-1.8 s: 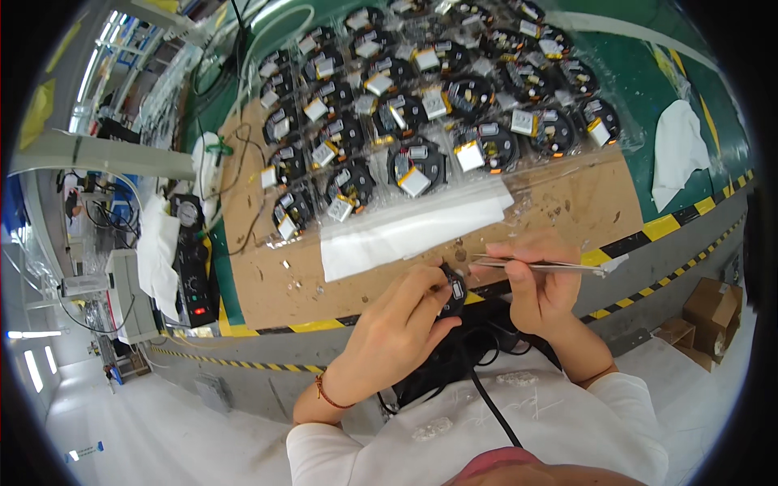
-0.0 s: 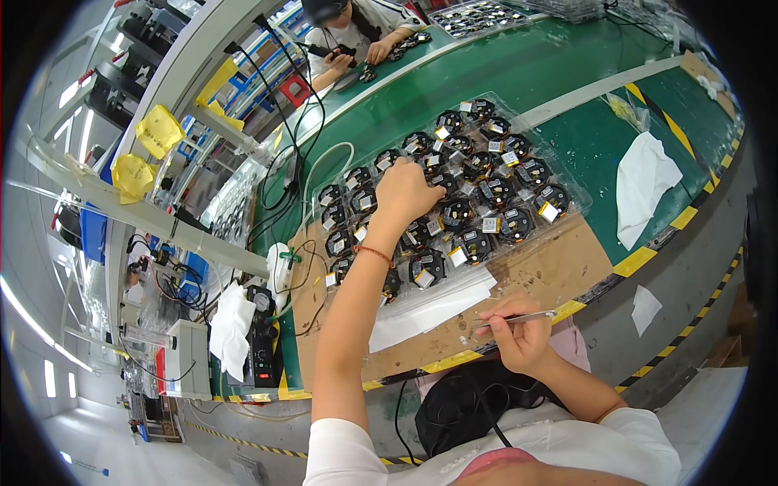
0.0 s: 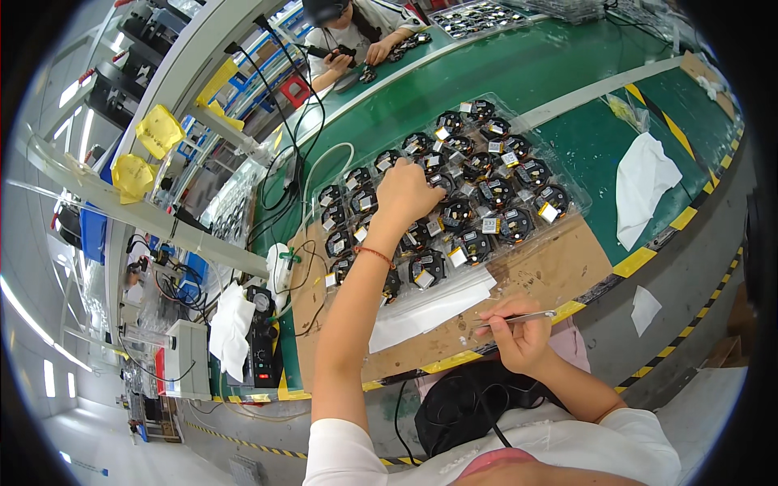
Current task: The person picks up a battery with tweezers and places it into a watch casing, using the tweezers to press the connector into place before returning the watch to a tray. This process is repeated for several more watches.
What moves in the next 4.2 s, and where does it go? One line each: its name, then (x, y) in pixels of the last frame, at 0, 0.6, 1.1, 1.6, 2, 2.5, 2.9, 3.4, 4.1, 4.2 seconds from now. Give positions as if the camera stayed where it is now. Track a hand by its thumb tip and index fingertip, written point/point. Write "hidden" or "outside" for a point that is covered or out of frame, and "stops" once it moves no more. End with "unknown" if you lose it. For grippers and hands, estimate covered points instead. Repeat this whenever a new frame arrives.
metal tweezers: (517, 318) (518, 318) (521, 312) (491, 334) (493, 334) (494, 329) (495, 323) (492, 331) stops
black round watch casing: (444, 185) (437, 183) (447, 359) (451, 364) (461, 361) (461, 351) stops
left hand: (440, 194)/(419, 195) (430, 192)/(415, 180) (440, 354)/(446, 341) (444, 363)/(438, 351) (447, 361)/(449, 347) (449, 349)/(455, 335) (450, 349)/(450, 337) (450, 348)/(450, 335) (452, 351)/(453, 342) (452, 351)/(453, 343)
right hand: (491, 323)/(496, 312) (495, 321)/(498, 310) (498, 318)/(501, 304) (466, 352)/(466, 339) (465, 354)/(467, 341) (467, 340)/(468, 330) stops

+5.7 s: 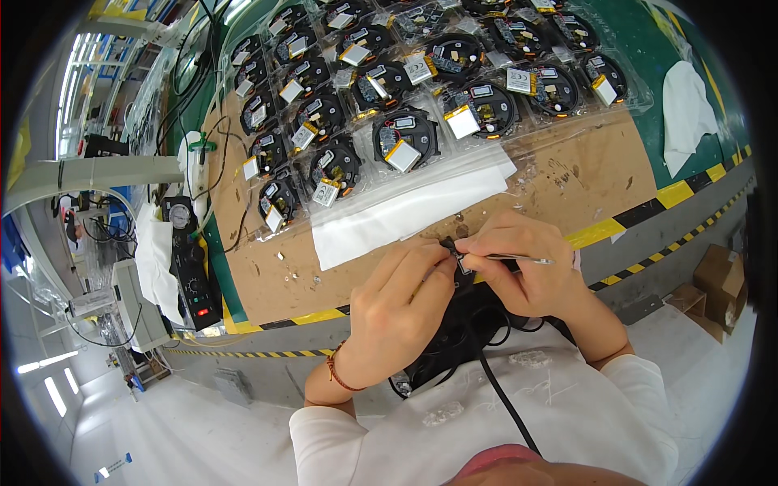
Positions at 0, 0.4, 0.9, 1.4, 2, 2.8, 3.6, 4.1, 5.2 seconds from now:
metal tweezers: (504, 256) (503, 256) (548, 232) (580, 244) (548, 220) (545, 214) (550, 212) (509, 232) (516, 245)
black round watch casing: (459, 265) (459, 264) (454, 273) (379, 56) (426, 22) stops
black round watch casing: (456, 56) (456, 56) (456, 56) (456, 56) (456, 56) (450, 42) (461, 250) (467, 267) (437, 259)
left hand: (444, 272)/(445, 267) (445, 277)/(444, 269) (428, 296)/(438, 264) (405, 102)/(362, 60) (458, 51)/(409, 35) (435, 69)/(430, 39) (431, 264)/(435, 251) (443, 261)/(440, 249) (412, 271)/(431, 233)
right hand: (467, 257)/(471, 245) (466, 258)/(468, 245) (502, 237)/(516, 216) (539, 237)/(558, 225) (509, 218)/(519, 202) (500, 215)/(507, 203) (525, 219)/(526, 197) (472, 250)/(490, 248) (479, 260)/(478, 249)

